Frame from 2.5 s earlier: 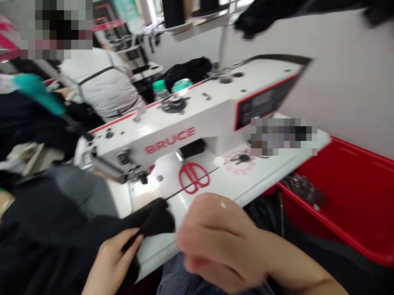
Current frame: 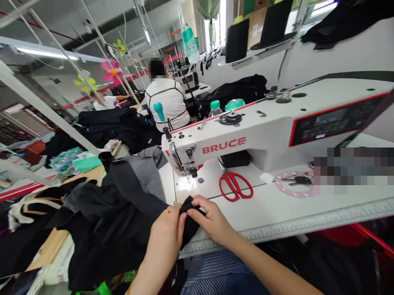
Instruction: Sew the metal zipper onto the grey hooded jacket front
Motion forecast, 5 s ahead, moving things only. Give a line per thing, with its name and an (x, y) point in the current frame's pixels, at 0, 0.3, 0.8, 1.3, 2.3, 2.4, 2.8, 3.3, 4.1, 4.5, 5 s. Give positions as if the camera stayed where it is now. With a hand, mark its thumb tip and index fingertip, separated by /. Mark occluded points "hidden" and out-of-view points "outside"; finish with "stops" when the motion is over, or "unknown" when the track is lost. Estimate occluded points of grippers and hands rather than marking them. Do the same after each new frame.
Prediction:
grey hooded jacket: (114, 217) (111, 220) (124, 210) (132, 207) (129, 203) (127, 200) (135, 202) (138, 201) (140, 201) stops
left hand: (182, 214)/(183, 207) (184, 216)/(186, 211) (184, 225)/(185, 220) (188, 228)/(188, 221) (153, 237)/(160, 230) (151, 232)/(158, 225) (192, 220)/(191, 209) (192, 222)/(194, 217) (194, 224)/(194, 217) (195, 222)/(194, 225) (195, 218)/(197, 215)
right hand: (188, 208)/(191, 213) (191, 207)/(193, 209) (191, 213)/(185, 214) (194, 221)/(185, 219) (196, 214)/(194, 214) (194, 217)/(192, 217) (197, 217)/(194, 216) (194, 222)/(191, 216) (195, 215)/(191, 215) (198, 216)/(193, 207) (201, 214)/(193, 201)

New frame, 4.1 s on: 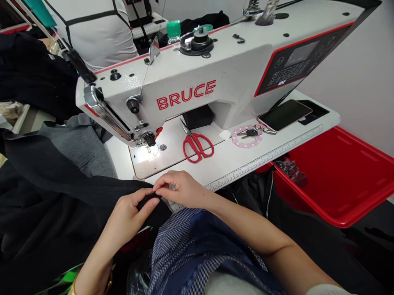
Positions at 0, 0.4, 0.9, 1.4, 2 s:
grey hooded jacket: (62, 201) (64, 199) (65, 199) (109, 191) (55, 198)
white tailor's chalk: (225, 134) (225, 134) (225, 134) (225, 134) (216, 137)
left hand: (158, 200)/(158, 191) (159, 198)/(159, 199) (159, 193)/(161, 187) (160, 194)/(160, 190) (160, 194)/(162, 191)
right hand: (158, 191)/(153, 192) (161, 190)/(153, 183) (165, 188)/(154, 175) (240, 135)/(237, 132) (219, 144)/(215, 134)

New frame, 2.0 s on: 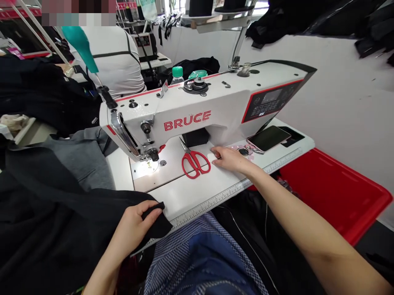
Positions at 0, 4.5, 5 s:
grey hooded jacket: (58, 209) outside (47, 229)
white tailor's chalk: (213, 155) (227, 152) (227, 152)
right hand: (215, 161)/(211, 152) (134, 258)/(118, 247) (144, 195)/(137, 184)

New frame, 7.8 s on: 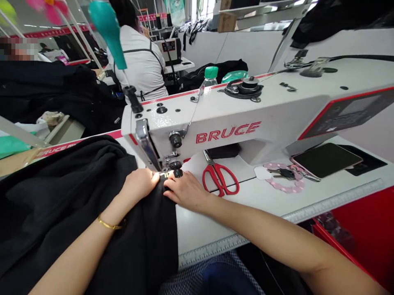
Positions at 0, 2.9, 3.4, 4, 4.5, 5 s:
grey hooded jacket: (80, 213) (42, 252) (42, 252) (42, 252) (42, 252) (87, 192)
black metal zipper: hidden outside outside outside outside (170, 218)
right hand: (165, 194)/(169, 189) outside (254, 293)/(240, 293) outside/(165, 289) (184, 266)/(175, 261) (172, 191)/(172, 195)

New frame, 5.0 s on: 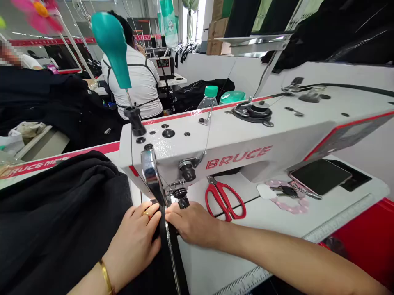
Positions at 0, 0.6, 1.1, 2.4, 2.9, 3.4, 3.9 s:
grey hooded jacket: (65, 225) (73, 218) (75, 216) (75, 210) (73, 213) (73, 217) (69, 232)
black metal zipper: (172, 254) (171, 248) (170, 252) (170, 249) (169, 253) (170, 262) (168, 270)
left hand: (158, 228)/(165, 215) (156, 222)/(164, 210) (157, 220)/(164, 212) (154, 213)/(161, 211) (155, 213)/(159, 211) (155, 206)/(155, 209) (155, 237)/(160, 222)
right hand: (172, 218)/(172, 221) (172, 225)/(172, 231) (172, 224)/(171, 229) (174, 220)/(175, 226) (173, 218)/(175, 225) (174, 218)/(173, 221) (176, 247)/(175, 251)

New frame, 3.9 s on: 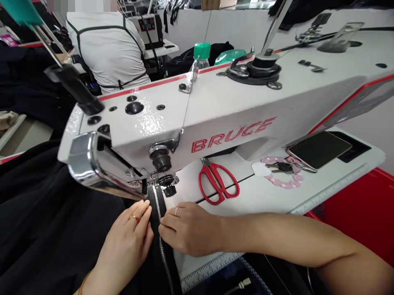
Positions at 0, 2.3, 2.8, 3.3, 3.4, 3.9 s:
grey hooded jacket: (58, 225) outside outside outside outside outside
black metal zipper: (163, 250) hidden hidden outside stops
left hand: (148, 223)/(153, 208) outside unknown

